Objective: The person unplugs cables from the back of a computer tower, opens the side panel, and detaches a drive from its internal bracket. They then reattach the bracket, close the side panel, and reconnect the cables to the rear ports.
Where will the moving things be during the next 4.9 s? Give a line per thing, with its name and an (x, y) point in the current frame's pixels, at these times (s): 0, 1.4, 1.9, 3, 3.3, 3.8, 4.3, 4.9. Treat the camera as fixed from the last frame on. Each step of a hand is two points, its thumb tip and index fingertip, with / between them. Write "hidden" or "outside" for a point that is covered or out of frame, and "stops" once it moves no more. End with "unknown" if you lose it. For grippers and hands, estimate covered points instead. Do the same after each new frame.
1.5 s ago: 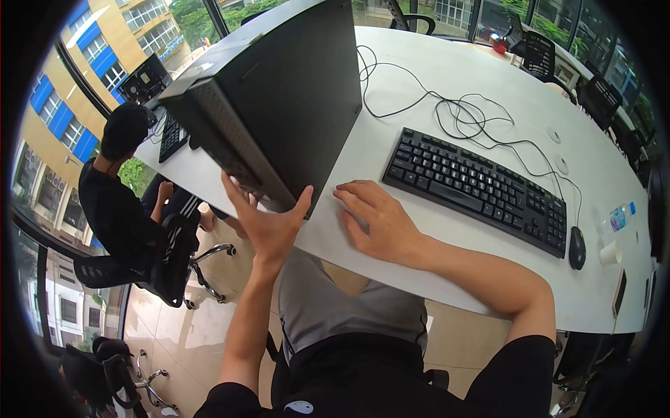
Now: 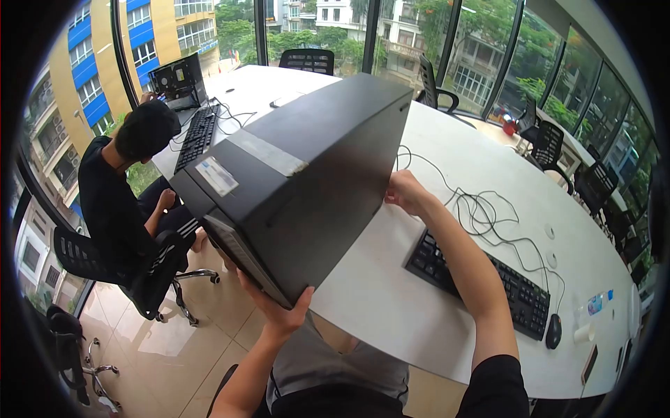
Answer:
black computer tower: (298, 183) (305, 188) (302, 184) (301, 182) (298, 178) (295, 195) (293, 202) (289, 192)
black USB cable: hidden hidden hidden (417, 210) (414, 209) (405, 212) (406, 213) (404, 219)
right hand: (376, 175)/(379, 184) (371, 167)/(382, 172) (391, 175)/(399, 182) (396, 146)/(397, 148) (396, 145)/(396, 148) (395, 140)/(395, 143) (433, 145)/(434, 156) (384, 137)/(384, 148)

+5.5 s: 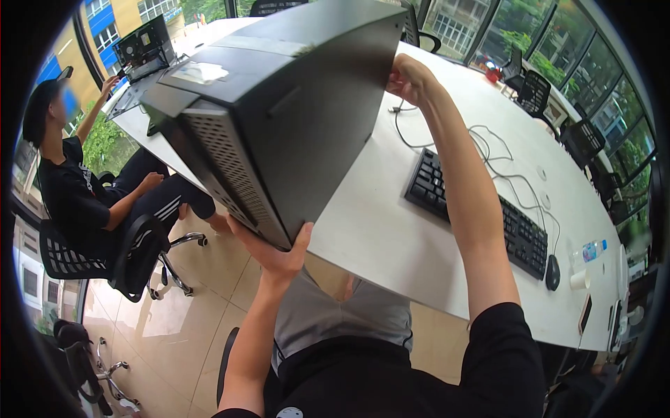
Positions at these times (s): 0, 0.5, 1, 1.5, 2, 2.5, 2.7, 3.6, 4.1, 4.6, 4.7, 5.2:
black computer tower: (283, 115) (290, 112) (298, 109) (350, 135) (356, 122) (342, 113) (330, 96) (336, 77) (339, 69) (340, 64) (341, 63) (343, 72)
computer side panel: hidden hidden hidden hidden hidden (294, 135) (303, 123) (332, 90) (335, 83) (336, 80) (338, 79) (341, 87)
black USB cable: hidden (426, 73) (398, 84) hidden hidden hidden hidden hidden hidden hidden hidden hidden
left hand: (307, 228)/(231, 206) (306, 226)/(233, 203) (312, 223)/(238, 202) (268, 237)/(264, 205) (317, 22)/(342, 27) (265, 18)/(281, 40) (226, 29)/(232, 51) (250, 48)/(223, 61) (307, 50)/(206, 32) (307, 54)/(211, 23) stops
right hand: (377, 63)/(378, 63) (430, 83)/(432, 92) (407, 73)/(404, 83) (332, 241)/(350, 149) (335, 238)/(353, 169) (382, 215)/(386, 171) (415, 157)/(407, 139) (425, 93)/(423, 72) (434, 70)/(444, 54) (435, 62)/(461, 45) (439, 60)/(464, 43) (447, 58)/(463, 37)

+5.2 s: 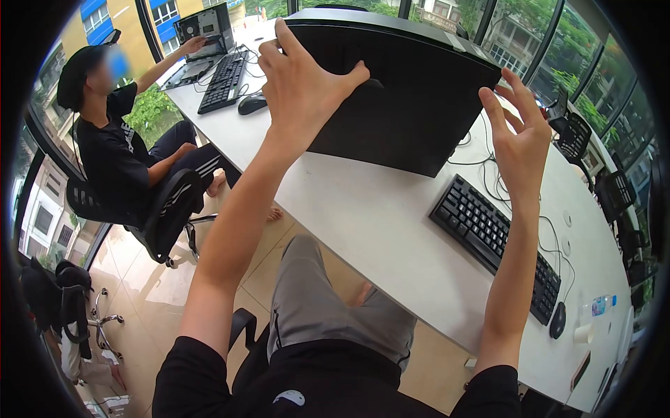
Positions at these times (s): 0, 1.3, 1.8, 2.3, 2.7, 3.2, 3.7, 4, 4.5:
black computer tower: (389, 89) (378, 82) (376, 80) (382, 74) (383, 99) stops
computer side panel: (385, 102) (374, 101) (375, 102) (377, 105) (379, 115) (356, 203) (355, 220) (355, 221) (355, 225)
left hand: (358, 69)/(277, 26) (344, 56)/(314, 23) (361, 57)/(354, 29) (351, 60)/(337, 30) (321, 84)/(335, 57) (288, 234)/(307, 220) (292, 275)/(315, 272) (283, 276)/(312, 272) (286, 273)/(304, 274)
right hand: (482, 89)/(501, 70) (464, 103)/(477, 60) (447, 90)/(463, 53) (454, 84)/(470, 61) (464, 111)/(480, 96) (442, 259)/(448, 260) (411, 301)/(409, 300) (405, 305)/(405, 298) (455, 244)/(479, 186)

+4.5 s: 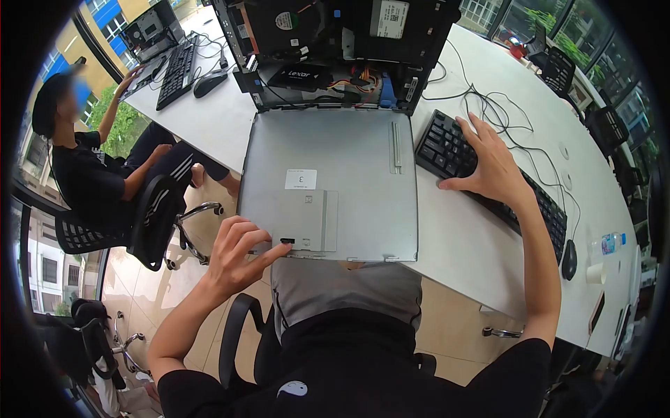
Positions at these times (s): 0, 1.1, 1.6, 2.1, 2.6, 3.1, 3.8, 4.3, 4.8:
black computer tower: (335, 44) (335, 44) (335, 44) (335, 44) (335, 44) (335, 44) (335, 44) (335, 44) (338, 28)
black keyboard: (494, 180) (502, 198) (517, 208) stops
black Lexar SSD: (298, 76) (298, 76) (296, 82) (303, 100) (297, 115) (276, 134) (239, 133) (279, 151) (283, 152)
black SATA data cable: (309, 102) (309, 102) (309, 102) (339, 108) (330, 120) stops
multicolored SATA power cable: (349, 84) (349, 84) (339, 82) (345, 91) (360, 84) (331, 102) (350, 90) stops
left hand: (266, 249)/(284, 247) (284, 261)/(290, 243) (296, 107)/(303, 83) (306, 112)/(316, 99) (275, 128)/(295, 106) (266, 146)/(282, 130) (234, 147)/(245, 127) (278, 166)/(293, 140) (363, 26)/outside
right hand: (446, 186)/(463, 119) (435, 183)/(442, 128) (353, 108)/(354, 85) (355, 107)/(348, 88) (381, 93)/(375, 84) (339, 127)/(329, 99) (383, 67)/(379, 65) (382, 66)/(385, 51) (439, 25)/(450, 20)

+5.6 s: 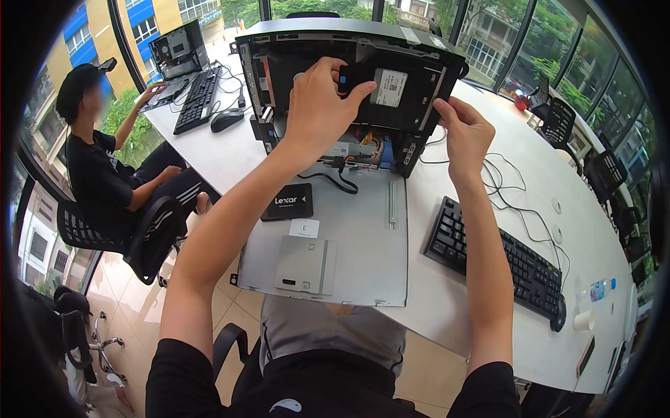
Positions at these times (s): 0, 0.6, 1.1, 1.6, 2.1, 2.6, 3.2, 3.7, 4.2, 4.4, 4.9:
black computer tower: (354, 96) (341, 110) stops
black Lexar SSD: (287, 202) (287, 202) (287, 202) (287, 202) (287, 202) (283, 202) (280, 196) (272, 183) (271, 187) (269, 189) (266, 196)
black optical drive with white label: (387, 89) (351, 100) (350, 205) (372, 218) (365, 214) stops
black SATA data cable: (335, 182) (335, 182) (334, 181) (332, 181) (346, 158) (326, 170) (333, 169) (319, 164) (311, 168) (312, 169) (315, 174)
left hand: (372, 87)/(339, 65) (340, 92)/(319, 75) (334, 179)/(330, 185) (323, 179)/(323, 165) (334, 160)/(330, 152) (293, 205)/(294, 177) (286, 212)/(289, 168) (279, 205)/(279, 154) (281, 209)/(282, 155) (281, 209)/(281, 157) (285, 215)/(282, 168)
right hand: (438, 100)/(443, 98) (462, 87)/(460, 82) (385, 252)/(367, 155) (401, 259)/(393, 182) (389, 250)/(384, 183) (380, 228)/(387, 169) (345, 168)/(350, 151) (335, 158)/(335, 145) (315, 183)/(308, 168) (316, 185)/(308, 169) (317, 189)/(307, 175)

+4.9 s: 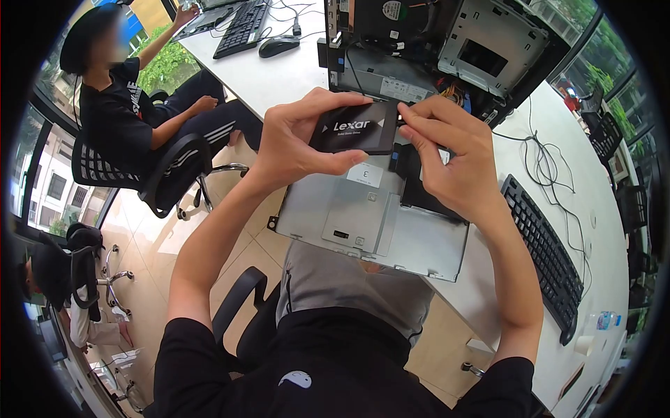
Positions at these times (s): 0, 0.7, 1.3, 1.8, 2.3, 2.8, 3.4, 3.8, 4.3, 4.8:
black Lexar SSD: (354, 127) (319, 108) (356, 105) (381, 106) (382, 111) (385, 113) (388, 112) (397, 84) (385, 66) (385, 68)
multicolored SATA power cable: hidden (431, 103) (445, 115) (433, 114) (430, 117) (428, 120) (432, 113) (436, 94) (430, 82) (428, 92)
left hand: (358, 156)/(363, 98) (329, 129)/(319, 76) (373, 135)/(366, 83) (395, 135)/(391, 84) (395, 140)/(394, 89) (396, 142)/(399, 91) (402, 141)/(399, 89) (373, 106)/(391, 87) (365, 82)/(377, 73) (363, 83)/(365, 74)
right hand: (406, 132)/(400, 112) (435, 117)/(436, 93) (445, 135)/(448, 117) (433, 129)/(434, 109) (429, 131)/(429, 109) (434, 129)/(428, 116) (436, 125)/(435, 117) (437, 106)/(438, 97) (445, 94)/(452, 79) (457, 220)/(459, 133)

